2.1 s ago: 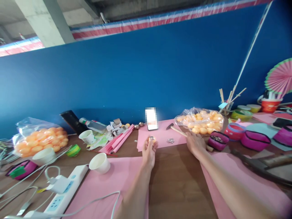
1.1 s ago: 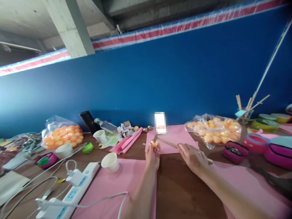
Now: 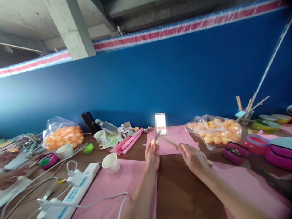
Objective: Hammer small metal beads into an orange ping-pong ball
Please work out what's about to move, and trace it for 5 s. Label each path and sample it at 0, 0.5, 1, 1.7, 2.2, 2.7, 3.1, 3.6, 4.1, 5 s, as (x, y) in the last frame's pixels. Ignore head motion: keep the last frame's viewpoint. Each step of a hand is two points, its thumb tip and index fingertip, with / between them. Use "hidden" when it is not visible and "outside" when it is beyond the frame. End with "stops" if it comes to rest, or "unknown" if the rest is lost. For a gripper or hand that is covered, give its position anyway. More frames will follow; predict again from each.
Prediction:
orange ping-pong ball with metal studs: (154, 143) (154, 143) (154, 144) (154, 144) (155, 143) (154, 143) (155, 143) (159, 146) (160, 149) (164, 149)
small wooden-handled hammer: (182, 148) (182, 149) (181, 150) (181, 149) (181, 150) (182, 148) (191, 141) (199, 145) (200, 147) (200, 147)
left hand: (154, 143)/(152, 141) (153, 144)/(151, 140) (153, 143)/(153, 142) (154, 144)/(152, 140) (156, 144)/(153, 139) (153, 143)/(153, 142) (154, 144)/(153, 142) (157, 143)/(159, 142) (156, 144)/(160, 143) (161, 146)/(162, 142)
right hand: (181, 149)/(181, 148) (181, 149)/(181, 147) (181, 150)/(180, 148) (181, 150)/(180, 147) (181, 150)/(180, 148) (181, 150)/(180, 146) (191, 143)/(190, 138) (199, 145)/(196, 143) (200, 145)/(196, 142) (186, 147)/(184, 148)

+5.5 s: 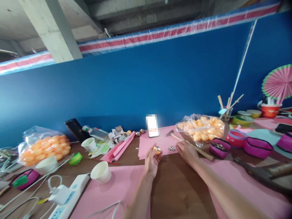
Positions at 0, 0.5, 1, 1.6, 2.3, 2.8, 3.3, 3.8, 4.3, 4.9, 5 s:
orange ping-pong ball with metal studs: (157, 150) (157, 152) (157, 154) (158, 152) (159, 152) (156, 147) (150, 146) (146, 145) stops
small wooden-handled hammer: (190, 145) (190, 145) (190, 145) (190, 145) (190, 145) (190, 144) (183, 141) (173, 149) stops
left hand: (155, 148)/(155, 143) (154, 148)/(157, 146) (155, 149)/(159, 149) (154, 149)/(158, 146) (158, 149)/(160, 148) (155, 148)/(153, 145) (149, 147)/(147, 143) (147, 146)/(144, 144) stops
right hand: (178, 146)/(178, 148) (178, 147)/(177, 148) (178, 147)/(177, 148) (178, 147)/(176, 148) (178, 147)/(177, 149) (188, 142)/(185, 141) (182, 142)/(179, 136) (172, 151)/(168, 144) stops

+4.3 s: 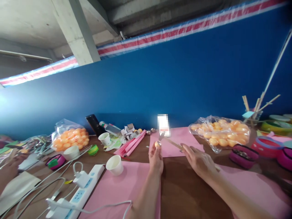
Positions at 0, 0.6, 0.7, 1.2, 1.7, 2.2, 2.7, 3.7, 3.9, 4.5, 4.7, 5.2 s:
small wooden-handled hammer: (187, 151) (187, 151) (187, 151) (186, 152) (185, 153) (186, 152) (186, 152) (185, 153) (186, 152) (186, 153) (186, 152) (206, 148)
right hand: (185, 152)/(182, 145) (185, 152)/(182, 145) (185, 152)/(182, 145) (185, 153)/(181, 147) (184, 153)/(180, 147) (184, 153)/(181, 146) (185, 153)/(181, 146) (184, 153)/(181, 146) (184, 153)/(181, 146) (184, 153)/(181, 147) (185, 152)/(181, 146) (202, 146)/(199, 141)

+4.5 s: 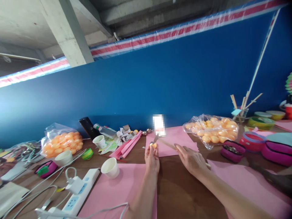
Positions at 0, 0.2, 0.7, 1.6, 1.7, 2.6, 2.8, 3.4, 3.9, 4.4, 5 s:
orange ping-pong ball with metal studs: (153, 145) (154, 145) (155, 145) (163, 146) (164, 147) (166, 149) (166, 149) (168, 149) (168, 151) stops
small wooden-handled hammer: (180, 151) (181, 150) (200, 145) (200, 147) stops
left hand: (152, 146)/(152, 145) (153, 146)/(153, 144) (154, 146)/(155, 145) (161, 148)/(160, 142) (161, 148)/(160, 143) (162, 148)/(163, 144) (163, 148)/(163, 143) (165, 149)/(165, 144) (166, 149)/(166, 145) (170, 151)/(169, 146) (170, 151)/(168, 145)
right hand: (179, 151)/(176, 145) (179, 150)/(176, 145) (196, 144)/(192, 139) (187, 147)/(184, 148) (188, 147)/(185, 149) (188, 148)/(186, 149) (188, 147)/(186, 148) (184, 146)/(183, 147) (179, 148)/(179, 152) (178, 150)/(177, 152) (178, 151)/(176, 153)

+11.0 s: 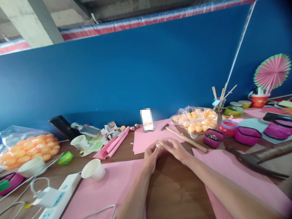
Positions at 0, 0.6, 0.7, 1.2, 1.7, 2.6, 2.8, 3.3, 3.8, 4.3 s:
orange ping-pong ball with metal studs: (159, 144) (161, 145) (161, 145) (153, 143) (154, 142) stops
left hand: (160, 146)/(160, 140) (157, 144)/(162, 142) (157, 144)/(161, 143) (151, 142)/(153, 139) (152, 143)/(151, 138) stops
right hand: (164, 145)/(161, 143) (162, 147)/(160, 142) (162, 147)/(159, 142) (173, 138)/(171, 137) (172, 140)/(170, 142) (173, 140)/(171, 142) (173, 140)/(171, 142) (174, 140)/(173, 142) (172, 138)/(171, 140) (170, 137)/(170, 139)

